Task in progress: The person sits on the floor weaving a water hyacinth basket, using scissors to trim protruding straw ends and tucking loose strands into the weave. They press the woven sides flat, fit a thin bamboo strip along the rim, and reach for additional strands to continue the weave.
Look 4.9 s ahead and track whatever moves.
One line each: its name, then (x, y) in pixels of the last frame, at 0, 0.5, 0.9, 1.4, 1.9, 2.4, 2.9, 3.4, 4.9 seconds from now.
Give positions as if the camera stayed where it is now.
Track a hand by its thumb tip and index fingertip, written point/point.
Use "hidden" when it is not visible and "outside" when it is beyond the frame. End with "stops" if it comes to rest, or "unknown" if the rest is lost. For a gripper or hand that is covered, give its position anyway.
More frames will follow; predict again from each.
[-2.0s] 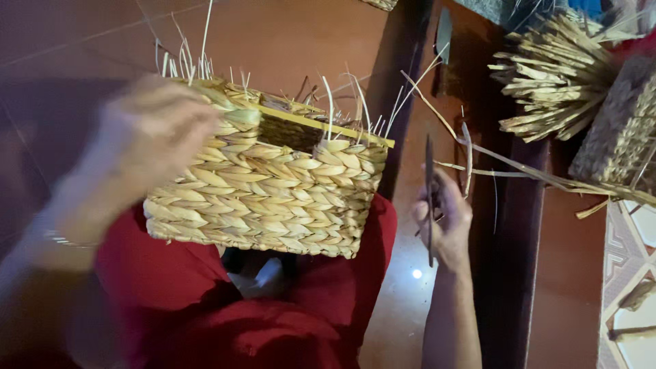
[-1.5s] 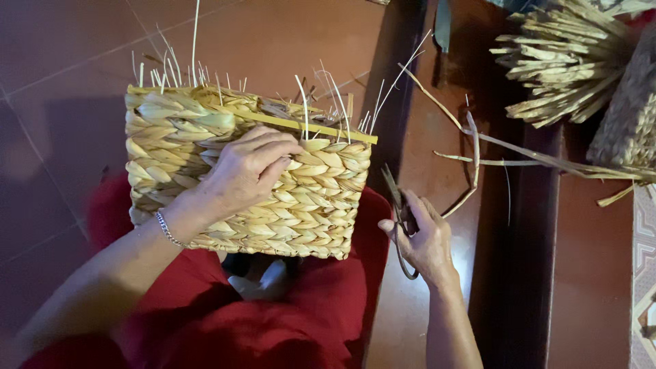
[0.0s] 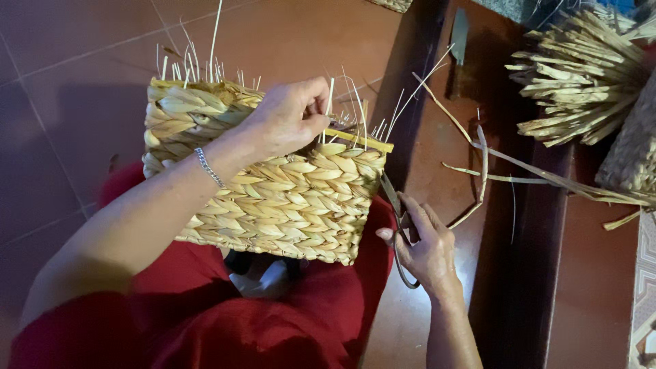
dark metal scissors: (404, 221) (363, 191) (361, 187) (361, 183) (360, 183) (388, 201) (423, 191) (407, 157) (345, 149)
left hand: (325, 118)/(318, 115) (338, 117)/(327, 115) (341, 119)/(327, 115) (334, 113)/(321, 110) (333, 113)/(322, 111) (320, 98)/(328, 94) (381, 86)/(371, 91) (398, 95)/(385, 87) (258, 71)/(227, 94)
right hand: (376, 228)/(403, 192) (351, 205)/(367, 155) (348, 198)/(365, 153) (369, 193)/(365, 149) (341, 192)/(362, 146) (361, 225)/(391, 166) (395, 207)/(427, 159) (384, 176)/(411, 124) (325, 172)/(341, 118)

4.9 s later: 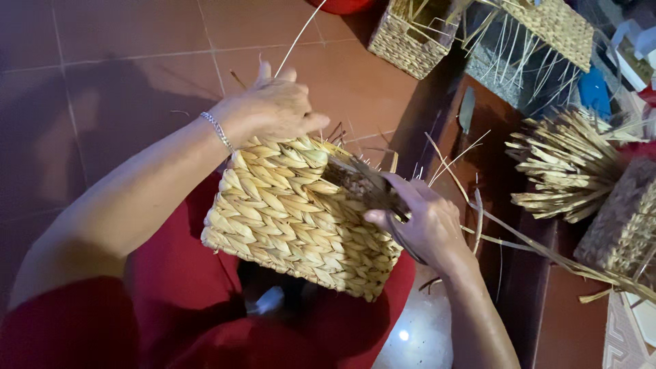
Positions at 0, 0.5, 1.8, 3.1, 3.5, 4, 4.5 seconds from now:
dark metal scissors: (387, 201) (364, 185) (382, 187) (350, 172) (345, 171) (394, 179) (381, 190)
left hand: (316, 119)/(282, 132) (334, 140)/(332, 138) (315, 132)/(303, 129) (323, 127)/(323, 125) (324, 127)/(325, 127) (250, 76)/(267, 41) (291, 149)/(301, 140)
right hand: (367, 218)/(387, 174) (344, 204)/(363, 161) (362, 206)/(380, 162) (333, 186)/(345, 160) (328, 185)/(342, 157) (368, 194)/(388, 157) (373, 201)/(384, 169)

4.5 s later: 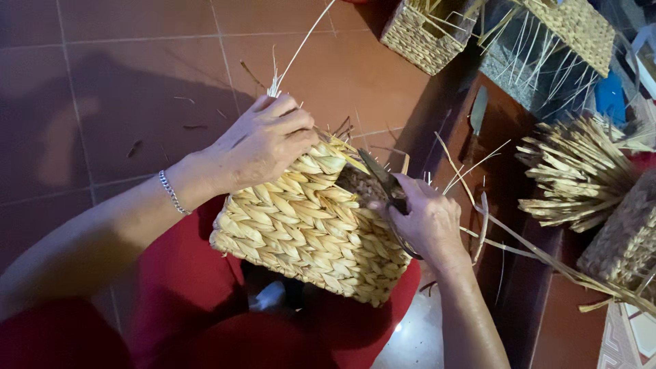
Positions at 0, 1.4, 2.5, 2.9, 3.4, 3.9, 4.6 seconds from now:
woven water hyacinth basket: (314, 217) (318, 206) (312, 182) (271, 185) (277, 185) (257, 177) (309, 187)
dark metal scissors: (390, 195) (456, 249) (424, 252) (379, 267) (377, 263) (366, 257) (360, 211)
left hand: (301, 150)/(311, 141) (245, 173)/(246, 141) (239, 182)/(242, 150) (198, 180)/(195, 157) (315, 230)/(342, 221) (259, 181)/(258, 180) (314, 169)/(313, 165)
right hand: (381, 206)/(394, 173) (441, 251)/(443, 242) (413, 244)/(414, 240) (360, 259)/(372, 247) (359, 257)/(371, 247) (349, 253)/(359, 246) (347, 227)/(367, 194)

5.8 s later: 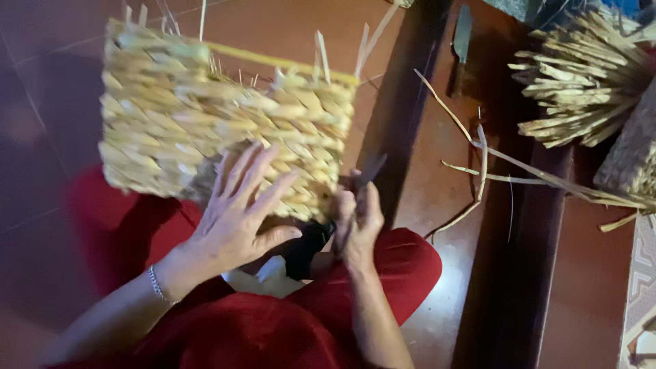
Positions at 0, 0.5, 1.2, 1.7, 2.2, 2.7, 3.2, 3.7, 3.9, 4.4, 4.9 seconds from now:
woven water hyacinth basket: (226, 123) (192, 77) (169, 66) (266, 122) (259, 125) stops
dark metal scissors: (357, 195) (355, 188) (324, 157) (415, 191) (396, 210) (338, 209) (312, 195) (313, 193) (333, 192) (317, 179) (292, 166)
left hand: (301, 231)/(294, 166) (215, 132)/(189, 70) (51, 56)/(18, 23) (158, 131)/(148, 116) (187, 161)/(181, 140) (299, 172)/(297, 170) (299, 162)/(300, 163) (296, 138)/(298, 136) (233, 101)/(232, 95) (263, 149)/(267, 143) (263, 146)/(260, 149)
right hand: (344, 193)/(353, 174) (354, 159)/(348, 170) (323, 137)/(315, 137) (401, 181)/(406, 172) (383, 218)/(401, 195) (335, 228)/(341, 191) (308, 213)/(315, 173) (312, 213)/(322, 175) (333, 213)/(341, 175) (320, 200)/(321, 160) (295, 186)/(291, 146)

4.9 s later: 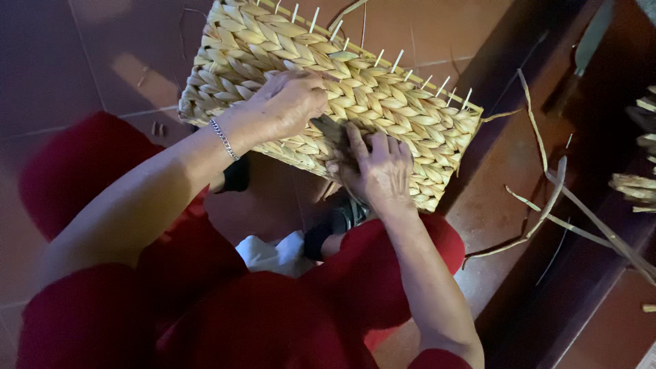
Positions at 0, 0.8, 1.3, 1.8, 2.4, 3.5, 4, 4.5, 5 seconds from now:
dark metal scissors: (340, 144) (370, 134) (362, 111) (345, 108) (398, 120) (335, 129) (366, 120) (370, 117) (352, 123)
left hand: (314, 111)/(310, 114) (302, 53)/(304, 44) (340, 60)/(337, 66) (346, 76)/(334, 69) (279, 77)/(285, 80) (299, 106)/(296, 95) (212, 19)/(209, 11) (241, 75)/(236, 84) (217, 21)/outside
right hand: (337, 165)/(347, 123) (364, 158)/(375, 115) (351, 138)/(373, 95) (335, 129)/(354, 84) (380, 142)/(404, 100) (336, 153)/(339, 106) (363, 139)/(371, 97) (359, 139)/(375, 94) (350, 147)/(362, 100)

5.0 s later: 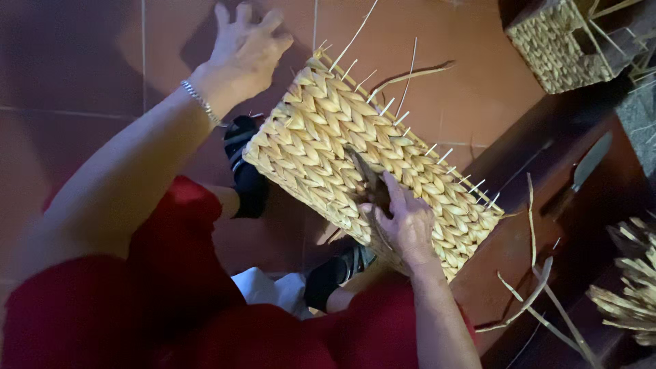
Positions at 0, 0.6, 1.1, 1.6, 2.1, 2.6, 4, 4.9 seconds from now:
woven water hyacinth basket: (367, 172) (367, 172) (367, 172) (354, 166) (329, 156) (351, 159) (377, 227) (336, 199)
dark metal scissors: (373, 189) (371, 189) (369, 188) (380, 210) (447, 271) (441, 272) (468, 346) (416, 336)
left hand: (278, 70)/(289, 53) (347, 54)/(344, 53) (349, 44)/(349, 38) (318, 40)/(312, 23) (241, 116)/(232, 101) (265, 109)/(265, 100) (282, 225)/(293, 152) (231, 207)/(240, 126)
right hand: (365, 209)/(387, 172) (360, 210)/(387, 173) (358, 209)/(384, 171) (373, 226)/(398, 198) (447, 257)/(446, 258) (444, 258)/(450, 250) (451, 337)/(480, 326) (413, 322)/(429, 325)

